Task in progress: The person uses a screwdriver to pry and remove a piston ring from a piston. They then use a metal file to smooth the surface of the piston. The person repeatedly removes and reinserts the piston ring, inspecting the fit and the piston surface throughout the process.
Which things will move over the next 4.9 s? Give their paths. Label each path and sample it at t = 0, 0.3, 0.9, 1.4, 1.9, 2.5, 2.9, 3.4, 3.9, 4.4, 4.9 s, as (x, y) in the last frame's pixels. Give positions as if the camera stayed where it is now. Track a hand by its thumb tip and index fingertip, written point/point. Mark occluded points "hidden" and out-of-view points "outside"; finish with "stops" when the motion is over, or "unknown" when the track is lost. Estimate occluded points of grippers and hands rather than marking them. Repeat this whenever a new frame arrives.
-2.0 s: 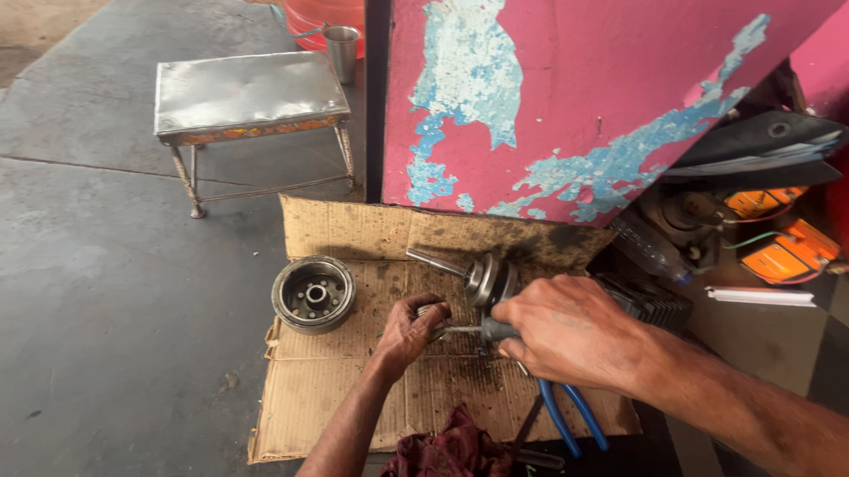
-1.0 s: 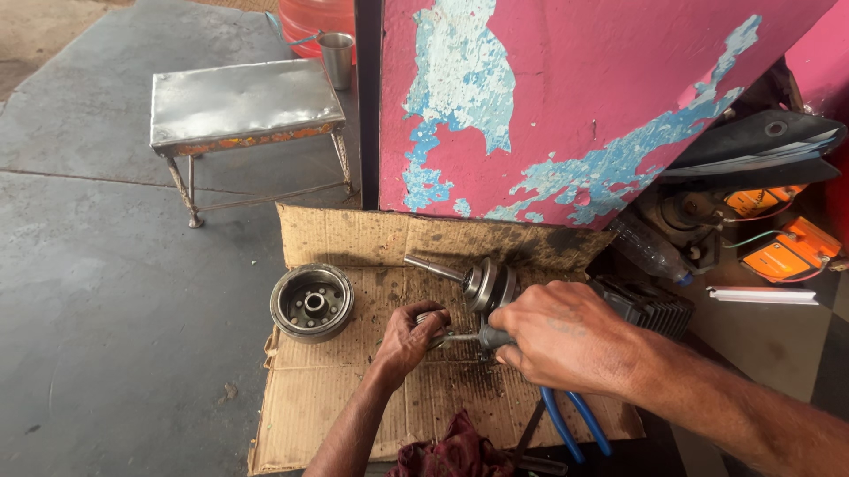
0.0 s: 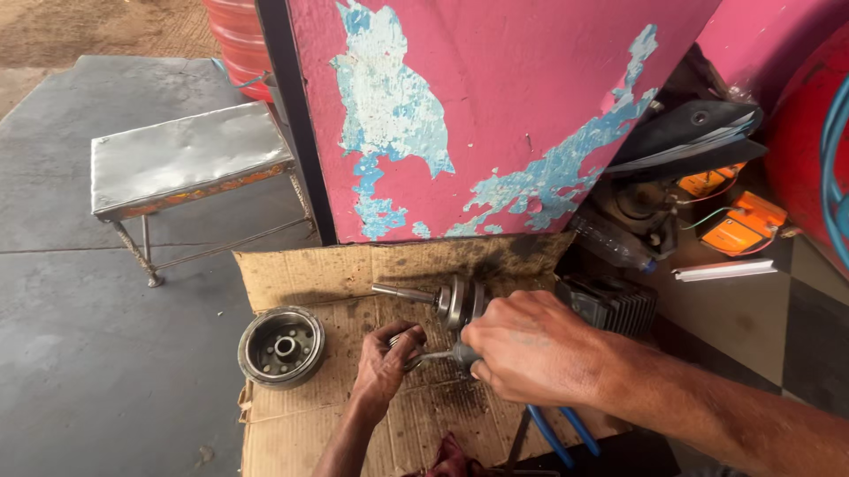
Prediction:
gray-handled screwdriver: (459, 354) (458, 353) (462, 348) (456, 359) (448, 356) (456, 343) (454, 345) (473, 349) (618, 254) (568, 332) (540, 320)
metal piston: (405, 348) (406, 349) (410, 351) (410, 354) (414, 355) (410, 351) (408, 353) (411, 341) (405, 348) (410, 334) (430, 339)
short steel piston pin: hidden hidden hidden hidden hidden hidden hidden hidden hidden (426, 358) (440, 368)
left hand: (418, 328)/(424, 334) (421, 329)/(425, 334) (408, 318)/(422, 337) (409, 320)/(421, 340) (420, 330)/(425, 333) (414, 334)/(424, 342) (416, 331)/(424, 345) (420, 320)/(427, 328) (411, 322)/(420, 337) (398, 302)/(414, 315) (420, 316)/(431, 315)
right hand: (477, 373)/(498, 359) (479, 372)/(500, 359) (480, 368)/(495, 353) (475, 379)/(488, 365) (474, 358)/(486, 352) (473, 340)/(476, 326) (476, 349)/(480, 342) (473, 365)/(499, 358) (639, 256)/(633, 248) (567, 358)/(573, 346) (450, 374)/(447, 366)

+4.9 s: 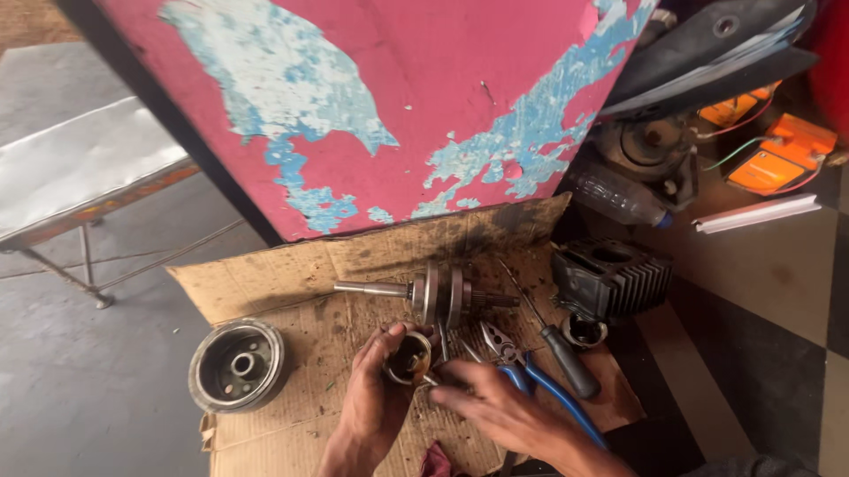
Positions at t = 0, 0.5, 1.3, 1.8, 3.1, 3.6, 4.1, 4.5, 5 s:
metal piston: (407, 358) (418, 364) (411, 353) (381, 347) (394, 357) (403, 353) stops
thin steel rod: (474, 354) (474, 354) (474, 354) (474, 354) (469, 371) (481, 379) (481, 379) (473, 373) (474, 349)
left hand: (392, 330)/(409, 326) (412, 333)/(417, 335) (391, 331)/(416, 322) (360, 324)/(380, 314) (377, 350)/(404, 324) (428, 378)/(411, 319) (432, 366)/(399, 313) (430, 373)/(404, 315) (428, 378)/(405, 317)
right hand: (442, 390)/(442, 375) (427, 394)/(421, 399) (415, 391)/(416, 378) (520, 412)/(539, 353) (489, 385)/(495, 360) (545, 353)/(556, 324) (520, 351)/(525, 330) (494, 395)/(494, 373) (499, 374)/(505, 364)

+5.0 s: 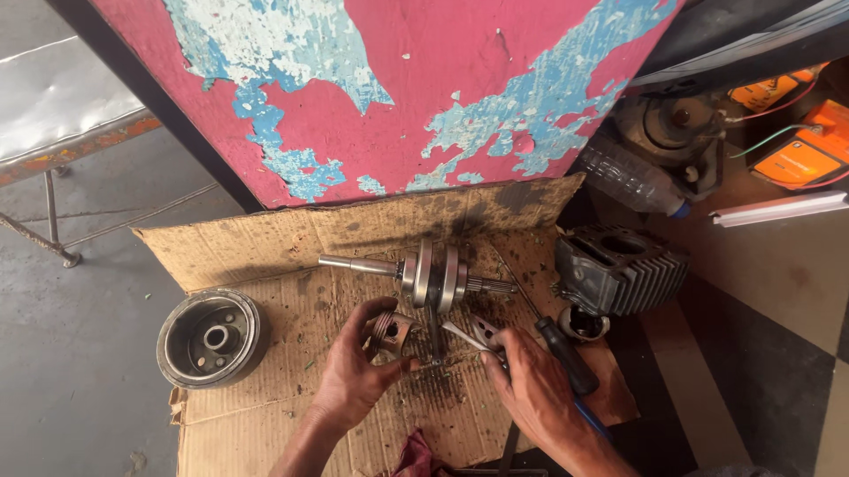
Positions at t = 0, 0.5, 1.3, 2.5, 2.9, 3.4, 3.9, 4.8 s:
metal piston: (390, 331) (403, 332) (437, 354) (410, 379) (430, 378) (427, 378) (434, 379) (392, 349)
crankshaft with connecting rod: (436, 276) (436, 276) (436, 276) (436, 276) (436, 276) (436, 276) (436, 276) (442, 326)
short steel piston pin: hidden hidden (454, 378) (437, 378) hidden hidden hidden hidden
thin steel rod: (467, 337) (472, 345) hidden (473, 354) stops
left hand: (417, 365)/(396, 300) (434, 367)/(415, 296) (426, 337)/(424, 340) (413, 344)/(396, 348) (459, 368)/(434, 366) (456, 356)/(433, 366) (455, 413)/(428, 349) (419, 381)/(393, 343)
right hand: (491, 363)/(498, 353) (481, 372)/(483, 346) (466, 383)/(462, 352) (462, 383)/(458, 373) (450, 400)/(450, 422) (440, 407)/(441, 407) (456, 387)/(447, 385) (464, 276)/(470, 264)

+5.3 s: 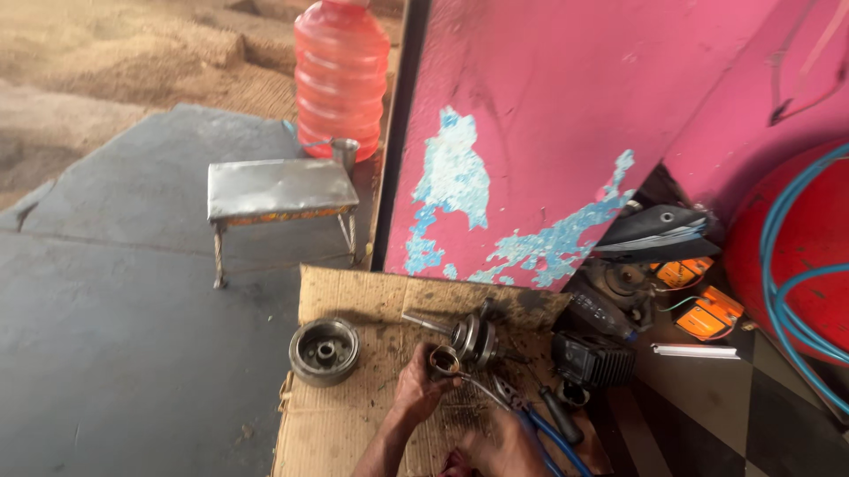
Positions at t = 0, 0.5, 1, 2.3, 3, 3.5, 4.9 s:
gray-handled screwdriver: (547, 394) (547, 394) (547, 394) (547, 394) (545, 391) (544, 390) (558, 336)
metal piston: (444, 360) (464, 357) (494, 324) (481, 343) (470, 336) (462, 337) (464, 354)
left hand: (461, 380)/(442, 352) (479, 381)/(462, 340) (503, 354)/(491, 306) (476, 362)/(482, 319) (481, 368)/(468, 320) (476, 361)/(465, 326) (474, 377)/(474, 340)
right hand: (484, 428)/(492, 414) (493, 390)/(493, 383) (514, 343)/(505, 335) (474, 340)/(466, 333) (513, 365)/(510, 376) (516, 437)/(533, 409) (572, 343)/(594, 320)

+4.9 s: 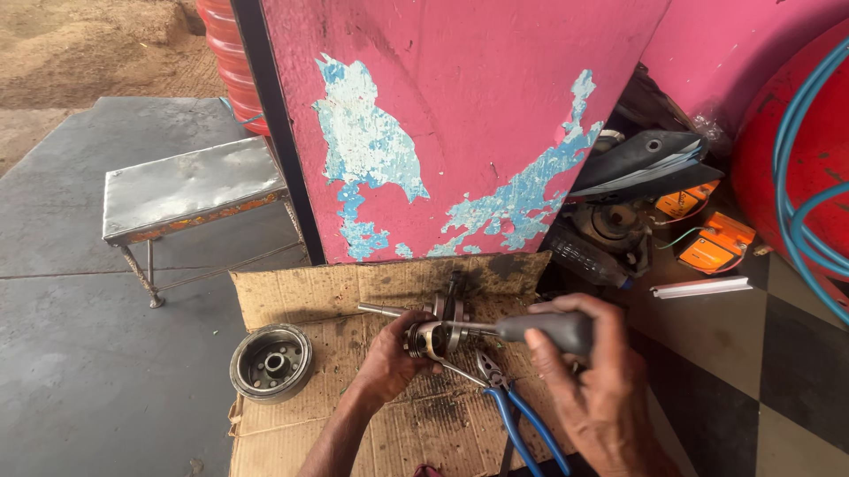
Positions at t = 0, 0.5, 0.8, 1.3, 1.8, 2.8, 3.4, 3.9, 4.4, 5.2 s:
gray-handled screwdriver: (511, 329) (481, 336) (470, 341) (506, 347) (493, 348) (481, 357) (508, 360) (480, 355) (488, 360) (526, 380)
metal piston: (427, 339) (430, 350) (421, 350) (436, 336) (432, 339) (433, 330) (445, 328) (442, 333) (452, 333) (401, 292)
left hand: (440, 366)/(438, 320) (440, 379)/(436, 327) (436, 377)/(417, 333) (457, 362)/(430, 325) (455, 359)/(424, 328) (455, 350)/(423, 322) (467, 350)/(431, 320) (468, 347)/(433, 323) (474, 352)/(439, 320) (428, 308)/(395, 279)
right hand: (533, 334)/(561, 299) (469, 352)/(488, 314) (450, 358)/(460, 339) (489, 352)/(504, 337) (485, 351)/(503, 340) (472, 372)/(490, 352) (510, 375)/(530, 355) (470, 377)/(489, 355) (486, 380)/(508, 362) (522, 361)/(552, 340)

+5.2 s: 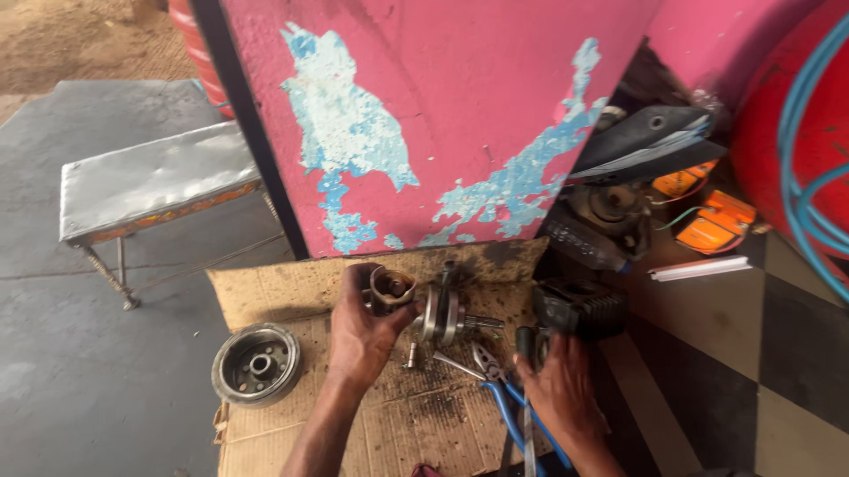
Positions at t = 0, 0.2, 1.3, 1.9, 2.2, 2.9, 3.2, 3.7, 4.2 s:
metal piston: (390, 289) (394, 289) (458, 323) (450, 306) (453, 308) (474, 305) (475, 309) (452, 313) (449, 303)
left hand: (420, 305)/(383, 274) (420, 309)/(387, 274) (471, 340)/(459, 295) (469, 322)/(446, 288) (459, 336)/(441, 284) (448, 364)/(433, 336) (437, 452)/(431, 413) (470, 326)/(444, 295) (461, 317)/(437, 284)
right hand: (520, 352)/(552, 329) (432, 383)/(435, 356) (474, 325)/(465, 311) (476, 319)/(466, 307) (467, 321)/(457, 304) (497, 296)/(482, 291) (502, 298)/(489, 298) (483, 311)/(471, 319) (486, 309)/(472, 295)

